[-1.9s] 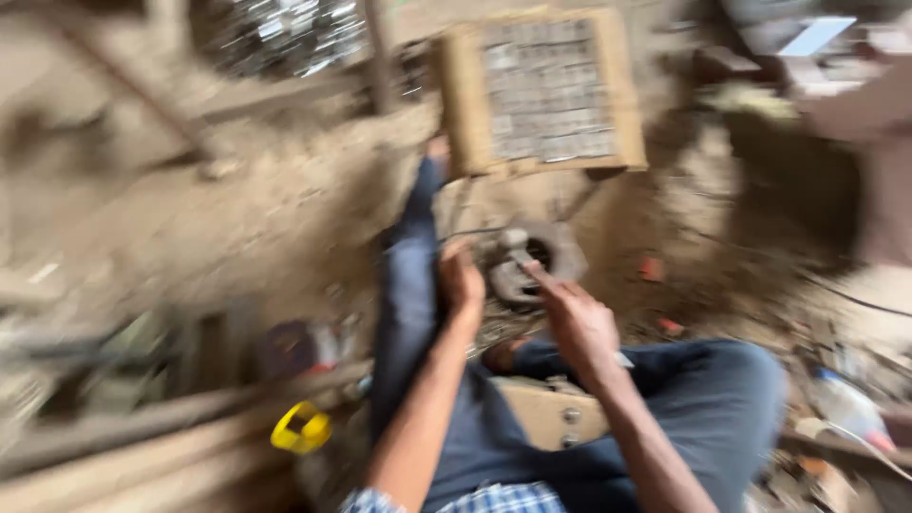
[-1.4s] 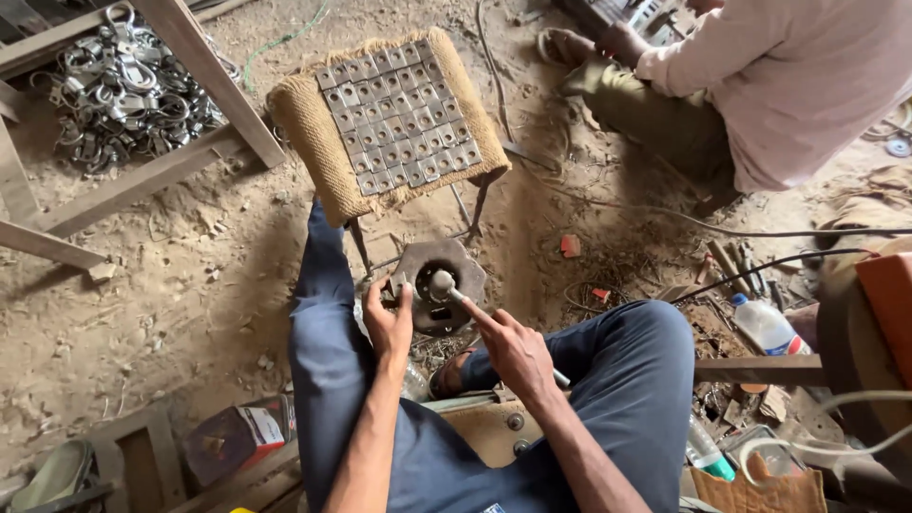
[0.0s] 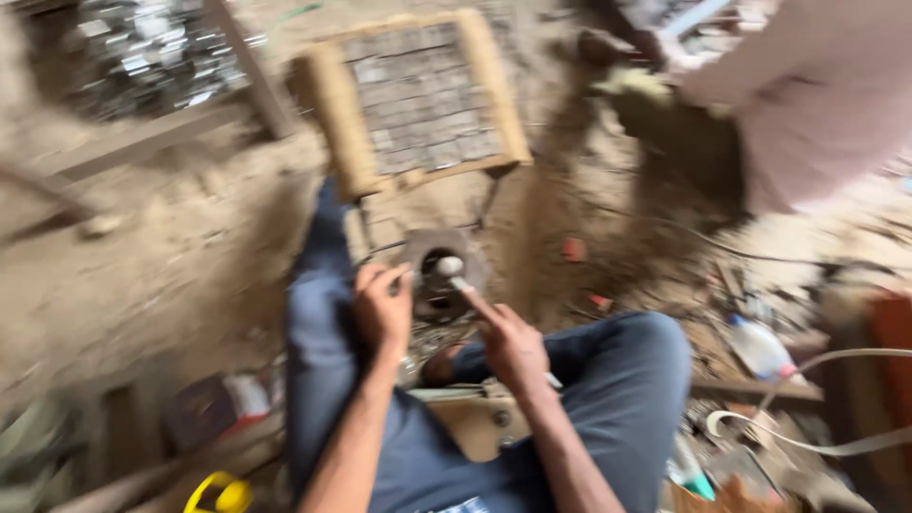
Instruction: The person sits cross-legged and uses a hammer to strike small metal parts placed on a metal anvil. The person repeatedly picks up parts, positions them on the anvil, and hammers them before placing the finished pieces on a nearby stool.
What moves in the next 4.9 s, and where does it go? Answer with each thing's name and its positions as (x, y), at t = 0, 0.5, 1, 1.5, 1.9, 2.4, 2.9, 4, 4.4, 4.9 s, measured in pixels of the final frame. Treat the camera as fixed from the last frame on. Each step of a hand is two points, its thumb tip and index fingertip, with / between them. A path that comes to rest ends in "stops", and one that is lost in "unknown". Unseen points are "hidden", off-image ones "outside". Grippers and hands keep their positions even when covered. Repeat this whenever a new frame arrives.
ball-peen hammer: (475, 299) (479, 301) (475, 300) (455, 301) (419, 293) (462, 298) (481, 304) (468, 309) (452, 304) (424, 297)
left hand: (408, 276)/(404, 268) (414, 279)/(402, 266) (405, 268)/(393, 260) (369, 264)/(385, 259) (366, 263)/(376, 257) (405, 269)/(398, 262) (394, 270)/(391, 265) (373, 263)/(384, 261) (367, 260)/(384, 258) (366, 262)/(367, 262)
right hand: (482, 325)/(470, 288) (482, 326)/(470, 286) (484, 326)/(470, 290) (472, 309)/(467, 278) (445, 298)/(434, 266) (474, 312)/(470, 272) (479, 324)/(478, 286) (481, 323)/(475, 286) (476, 313)/(468, 282) (447, 306)/(435, 276)

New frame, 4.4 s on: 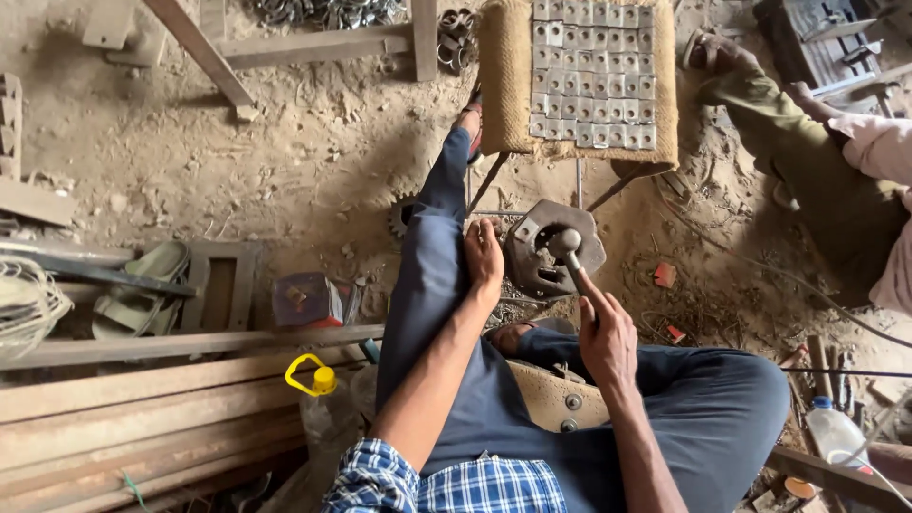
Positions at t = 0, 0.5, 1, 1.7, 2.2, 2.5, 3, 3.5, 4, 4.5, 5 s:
ball-peen hammer: (580, 279) (559, 264) (581, 287) (576, 286) (576, 279) (567, 263) (575, 308) stops
small square metal plate with hole: (527, 231) (527, 231) (527, 231) (517, 217) (521, 211) (502, 225) (514, 211) (501, 214) (499, 73) (522, 1) (521, 8)
left hand: (483, 216)/(496, 219) (480, 218)/(475, 219) (506, 218)/(506, 224) (511, 225)/(501, 225) (517, 224)/(513, 222) (503, 221)/(493, 232) (507, 223)/(490, 210) (498, 227)/(485, 207) (490, 92)/(479, 82) outside (506, 1)/outside
right hand: (583, 298)/(585, 266) (559, 282)/(556, 249) (580, 306)/(582, 275) (578, 312)/(581, 273) (573, 306)/(577, 268) (539, 252)/(582, 212) (520, 237)/(545, 206) (511, 241)/(534, 209) (505, 247)/(532, 212) stops

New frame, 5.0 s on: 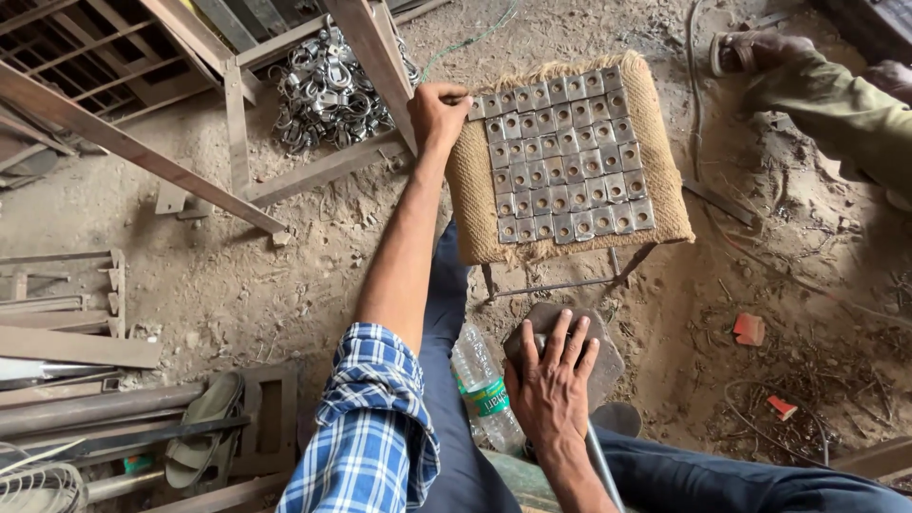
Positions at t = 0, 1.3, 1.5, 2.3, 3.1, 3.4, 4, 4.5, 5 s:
ball-peen hammer: (590, 435) (590, 435) (590, 435) (587, 403) (584, 395) (582, 390) (583, 387) (585, 390) (577, 395)
small square metal plate with hole: hidden hidden hidden hidden (542, 376) (514, 376) (518, 342) stops
left hand: (468, 97)/(466, 89) (478, 122)/(450, 62) (476, 123)/(452, 63) (510, 361)/(516, 342) (546, 387)/(543, 380) (512, 363)/(519, 361) (527, 358)/(517, 334) (528, 361)/(510, 334) (490, 331)/(501, 322)
right hand: (510, 361)/(531, 319) (509, 361)/(532, 319) (508, 361)/(531, 319) (560, 376)/(562, 334) (589, 413)/(588, 366) (587, 411)/(588, 365) (588, 411)/(590, 367) (587, 408)/(589, 369) (586, 419)/(587, 375)

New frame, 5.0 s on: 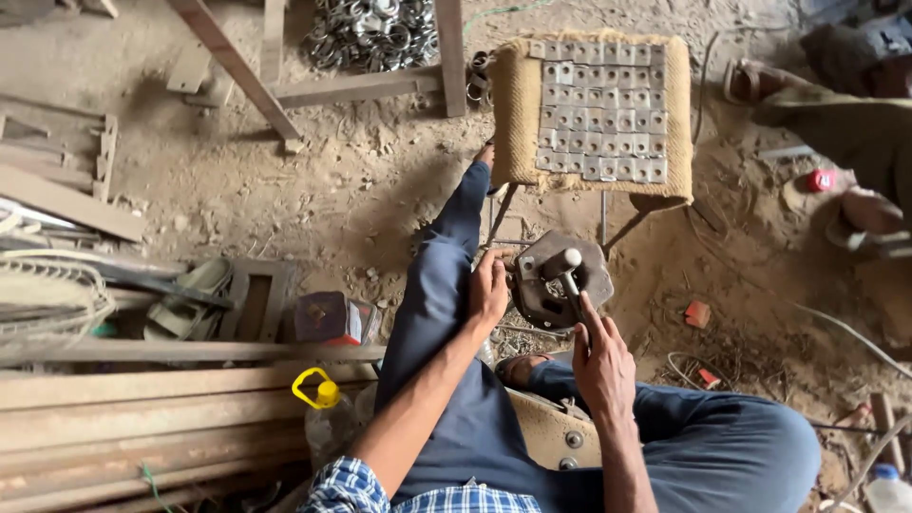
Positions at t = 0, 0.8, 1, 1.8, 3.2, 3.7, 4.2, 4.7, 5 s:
ball-peen hammer: (577, 301) (555, 298) (563, 302) (583, 309) (561, 300) (579, 306) (585, 310) stops
small square metal plate with hole: (527, 266) (527, 266) (517, 266) (509, 269) (526, 263) (504, 266) (511, 271) (524, 266) (525, 264)
left hand: (502, 251)/(512, 247) (488, 250)/(501, 247) (515, 260)/(515, 250) (515, 272)/(512, 269) (495, 270)/(493, 238) (501, 276)/(501, 254) (519, 274)/(515, 260) (517, 261)/(514, 251) (505, 261)/(520, 251)
right hand: (577, 326)/(586, 290) (555, 324)/(556, 290) (563, 326)/(566, 292) (586, 327)/(593, 301) (560, 329)/(563, 294) (581, 333)/(591, 301) (584, 332)/(596, 302) stops

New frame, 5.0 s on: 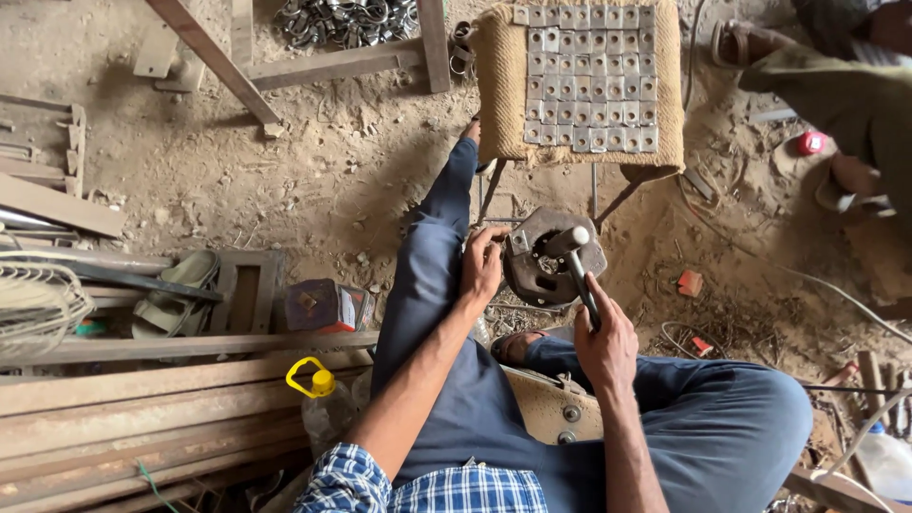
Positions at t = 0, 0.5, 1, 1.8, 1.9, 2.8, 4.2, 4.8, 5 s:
ball-peen hammer: (581, 281) (570, 265) (554, 269) (582, 280) (582, 282) (585, 280) (573, 276) (564, 277) (593, 283)
small square metal plate with hole: (517, 241) (498, 232) (507, 244) (499, 249) (496, 243) (502, 239) (520, 252) (513, 248) (511, 246)
left hand: (497, 239)/(512, 227) (490, 239)/(499, 221) (508, 247)/(511, 231) (507, 253)/(495, 245) (504, 249)/(494, 243) (503, 250)/(492, 235) (493, 240)/(505, 248) (512, 255)/(508, 241) (511, 253)/(509, 241)
right hand: (582, 308)/(592, 273) (570, 295)/(577, 259) (558, 299)/(561, 262) (580, 302)/(590, 272) (582, 302)/(592, 272) (582, 301)/(593, 270) (571, 301)/(580, 269) (569, 304)/(573, 272) (595, 306)/(598, 274)

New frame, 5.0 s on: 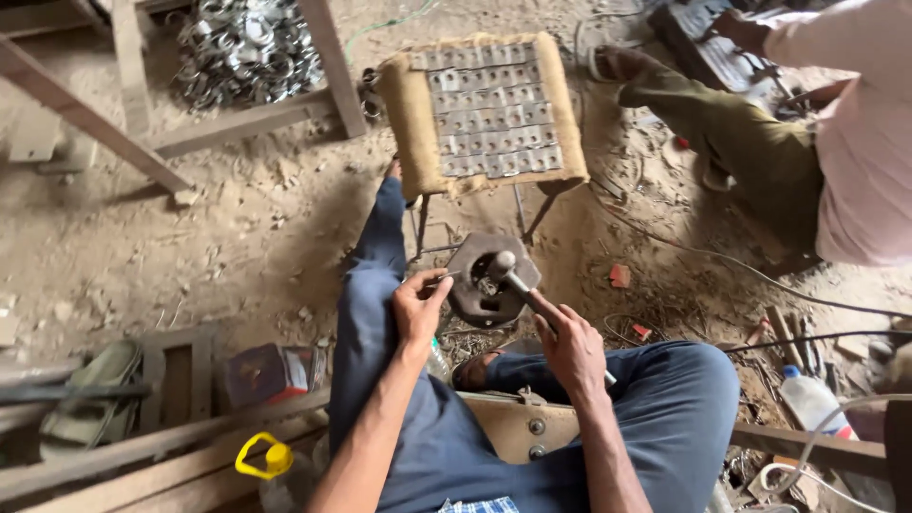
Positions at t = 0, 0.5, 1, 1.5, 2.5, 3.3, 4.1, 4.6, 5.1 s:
ball-peen hammer: (530, 296) (530, 299) (528, 297) (518, 284) (502, 278) (501, 275) (511, 277) (518, 297) (516, 298)
small square metal plate with hole: (449, 275) (462, 262) (452, 257) (462, 259) (462, 259) (462, 259) (460, 260) (418, 283) (421, 284)
left hand: (450, 282)/(446, 271) (458, 269)/(456, 255) (449, 258)/(447, 250) (435, 259)/(439, 239) (416, 253)/(434, 241) (413, 251)/(436, 237) (428, 258)/(443, 249) (415, 286)/(418, 278) (422, 291)/(427, 288)
right hand: (536, 318)/(533, 287) (533, 322)/(534, 288) (532, 320)/(533, 288) (522, 305)/(524, 275) (508, 303)/(507, 270) (511, 302)/(507, 271) (516, 305)/(516, 272) (520, 325)/(522, 288) (520, 325)/(522, 289)

